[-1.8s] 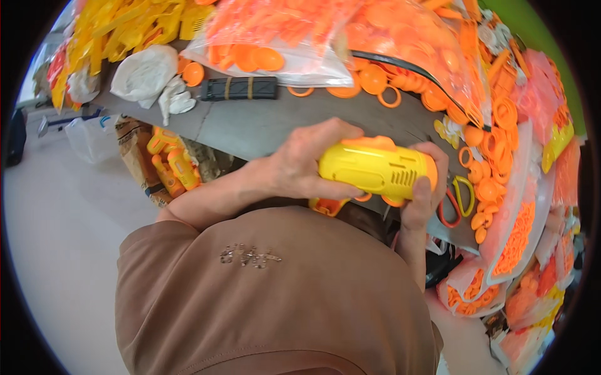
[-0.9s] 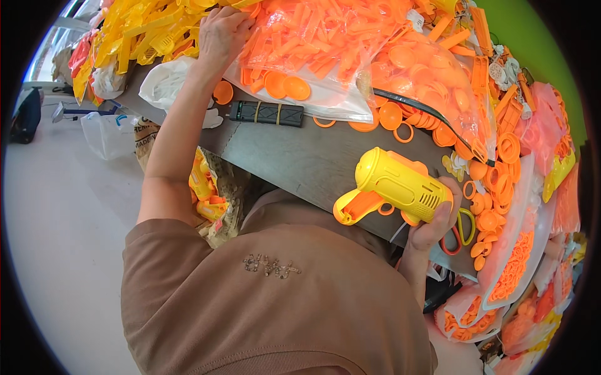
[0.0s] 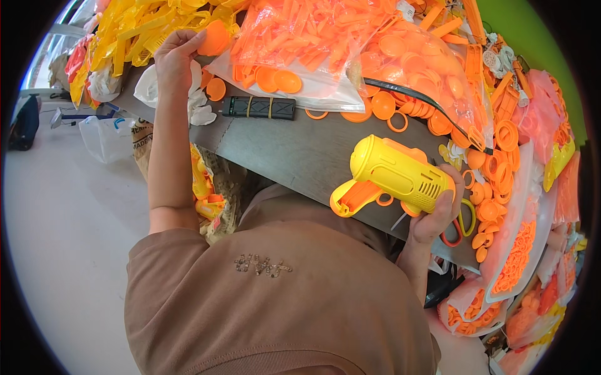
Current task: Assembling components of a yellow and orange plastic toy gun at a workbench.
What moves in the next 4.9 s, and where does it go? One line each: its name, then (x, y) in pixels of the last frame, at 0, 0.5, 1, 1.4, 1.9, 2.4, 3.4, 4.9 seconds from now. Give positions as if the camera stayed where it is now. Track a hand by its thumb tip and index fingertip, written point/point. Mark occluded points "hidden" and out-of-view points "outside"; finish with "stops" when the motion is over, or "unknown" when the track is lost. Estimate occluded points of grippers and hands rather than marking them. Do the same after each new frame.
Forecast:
yellow and orange toy bubble gun: (398, 174) (412, 172) (380, 188) (360, 235) (350, 255) (389, 184) (394, 168) (380, 166)
orange domed end cap: (215, 38) (278, 88) (335, 169) (314, 215) (306, 236) (353, 165) (353, 153) (334, 152)
left hand: (200, 32)/(198, 34) (247, 68)/(260, 55) (338, 134)/(360, 132) (359, 153)/(385, 196) (384, 192)/(393, 220) (379, 184)/(385, 152) (373, 181)/(375, 137) (353, 166)/(359, 138)
right hand: (451, 191)/(445, 166) (465, 193)/(456, 168) (435, 211)/(432, 180) (386, 279)/(412, 234) (389, 304)/(397, 274) (424, 185)/(433, 172) (488, 151)/(485, 140) (435, 170)/(449, 157)

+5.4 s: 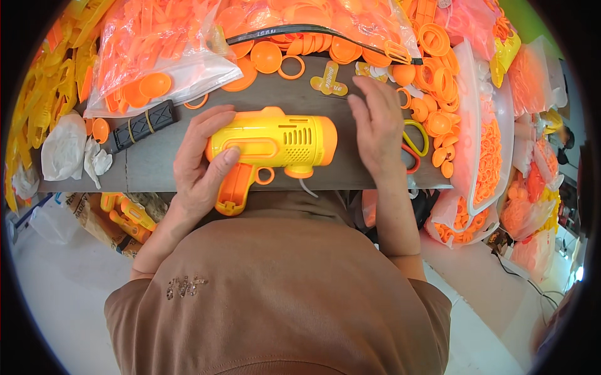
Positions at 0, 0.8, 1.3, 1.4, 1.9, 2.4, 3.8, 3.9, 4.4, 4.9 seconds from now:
yellow and orange toy bubble gun: (272, 140) (271, 127) (268, 128) (268, 128) (268, 128) (268, 128) (249, 133) (249, 133) (255, 130) (274, 126)
orange domed end cap: (209, 148) (210, 141) (206, 135) (206, 135) (206, 135) (206, 135) hidden hidden hidden (204, 143)
yellow oval Bubble label: (330, 75) (329, 85) (346, 77) (359, 76) (305, 124) (288, 165) (255, 138) (255, 138) (257, 136) (253, 124)
left hand: (234, 151)/(231, 118) (237, 144)/(226, 112) (215, 146)/(192, 95) (241, 148)/(224, 94) (288, 123)/(286, 136) (273, 168)/(263, 177) (227, 165)/(237, 144) (225, 164)/(239, 144) (226, 164)/(240, 145) (237, 148)/(229, 122)
right hand: (349, 103)/(352, 78) (343, 86)/(335, 73) (348, 83)/(351, 76) (352, 84)/(353, 77) (325, 118)/(334, 99) (304, 173)/(301, 168) (278, 140)/(268, 120) (278, 142)/(268, 121) (291, 156)/(277, 123) (315, 145)/(328, 92)

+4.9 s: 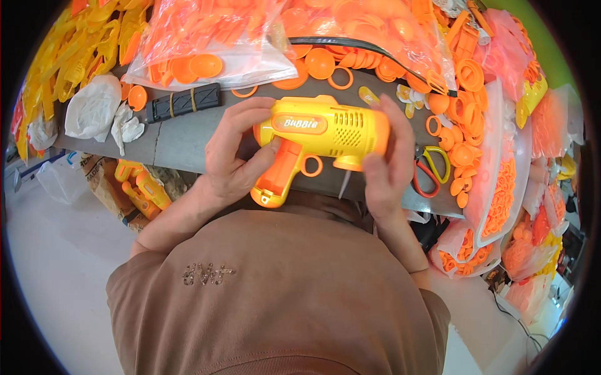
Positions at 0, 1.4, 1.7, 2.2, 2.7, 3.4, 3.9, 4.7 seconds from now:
yellow and orange toy bubble gun: (321, 129) (335, 139) (332, 139) (331, 140) (331, 140) (331, 141) (327, 139) (327, 138)
orange domed end cap: (257, 131) (385, 144) (384, 146) (384, 147) (384, 147) (385, 147) hidden hidden
orange oval trim ring: hidden hidden hidden (457, 59) (462, 72) (422, 105) (367, 149) (338, 146)
left hand: (277, 144)/(277, 117) (307, 164)/(320, 130) stops
right hand: (354, 154)/(374, 108) (452, 70)/(452, 62) (452, 65)/(450, 53) (464, 61)/(463, 48) (472, 65)/(475, 53) (462, 66)/(464, 55) (386, 133)/(381, 120) (368, 136)/(362, 127)

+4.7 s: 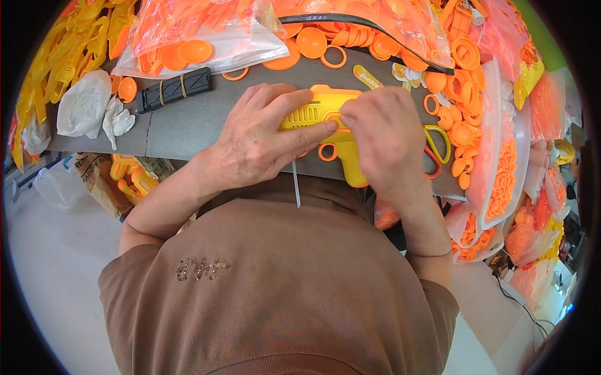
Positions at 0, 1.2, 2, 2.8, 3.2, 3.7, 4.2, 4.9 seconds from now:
yellow and orange toy bubble gun: (324, 116) (316, 111) (316, 111) (316, 111) (316, 111) (309, 106) stops
yellow oval Bubble label: (367, 78) (388, 75) (396, 68) (415, 85) (407, 100) (352, 117) (330, 113) (329, 116)
yellow oval Bubble label: hidden hidden (377, 79) (371, 114) stops
orange oval trim ring: (336, 122) (330, 111) (330, 111) (330, 111) (330, 111) (325, 112) (327, 114) (327, 117)
left hand: (301, 145)/(335, 125) (314, 101)/(319, 54) (377, 62)/(355, 66) (405, 76)/(388, 80) (379, 91)/(365, 82) (272, 136)/(302, 110) (276, 136)/(307, 114) (264, 133)/(314, 118)
right hand: (367, 113)/(361, 103) (390, 73)/(389, 62) (409, 81)/(410, 67) (414, 91)/(421, 77) (403, 114)/(425, 101) (366, 127)/(376, 108) (342, 124)/(356, 100) (352, 112)/(349, 92)

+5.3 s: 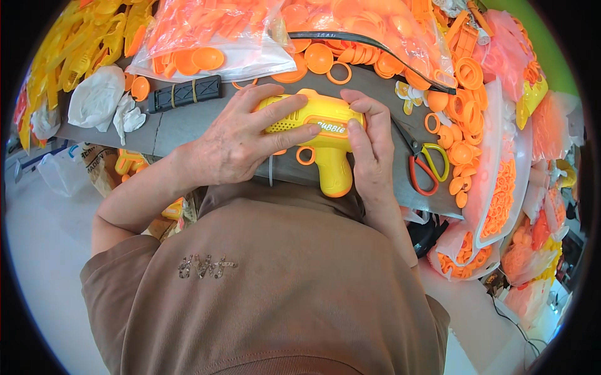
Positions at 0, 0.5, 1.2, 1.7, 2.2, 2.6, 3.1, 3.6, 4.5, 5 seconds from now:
yellow and orange toy bubble gun: (308, 120) (313, 131) (200, 187) (137, 190) hidden hidden hidden hidden hidden hidden
yellow oval Bubble label: (331, 128) (327, 126) (207, 202) hidden hidden hidden hidden hidden hidden hidden
orange oval trim ring: (329, 128) (331, 124) (212, 197) hidden hidden hidden hidden hidden hidden hidden
yellow toy gun half shell: hidden hidden hidden outside outside outside (255, 66) (311, 131) (334, 114) (329, 112)
left hand: (268, 143)/(314, 132) (293, 152)/(318, 102) (210, 222)/(199, 160) (129, 183)/(135, 177) outside outside (203, 98)/(214, 45) (283, 136)/(310, 113) (298, 109)/(318, 83) (302, 113)/(314, 91)
right hand: (352, 125)/(351, 105) (353, 123)/(353, 95) (214, 196)/(187, 152) (231, 192)/(211, 162) (262, 182)/(249, 155) (296, 174)/(289, 155) (350, 140)/(346, 111) (331, 159)/(353, 124) outside outside

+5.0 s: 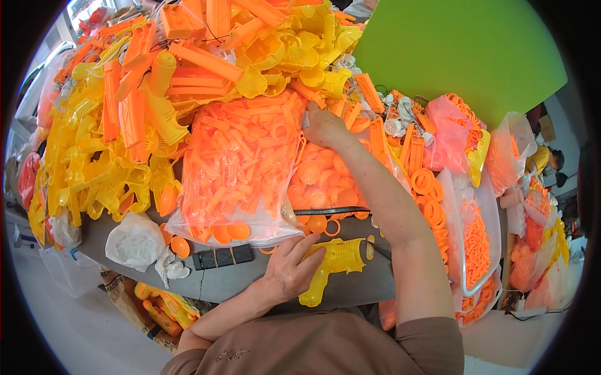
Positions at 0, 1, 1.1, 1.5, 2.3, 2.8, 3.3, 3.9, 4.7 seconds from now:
white wired motor mechanism: (307, 117) (393, 161) (380, 168) (322, 134) (323, 129) (327, 149) (329, 182) (361, 248) (338, 238)
left hand: (315, 261)/(322, 248) (360, 203)/(359, 162) (370, 187)/(369, 154) (341, 157)/(343, 138) (335, 141)/(338, 129) (345, 175)/(342, 162) (344, 202)/(348, 182) (358, 267)/(357, 247) (344, 255)/(333, 246)
right hand: (303, 127)/(315, 113) (411, 140)/(395, 148) (400, 144)/(383, 153) (381, 162)/(370, 169) (337, 210)/(332, 203) (378, 160)/(367, 162) (364, 215)/(360, 204) (346, 271)/(344, 266) (344, 256)/(347, 258)

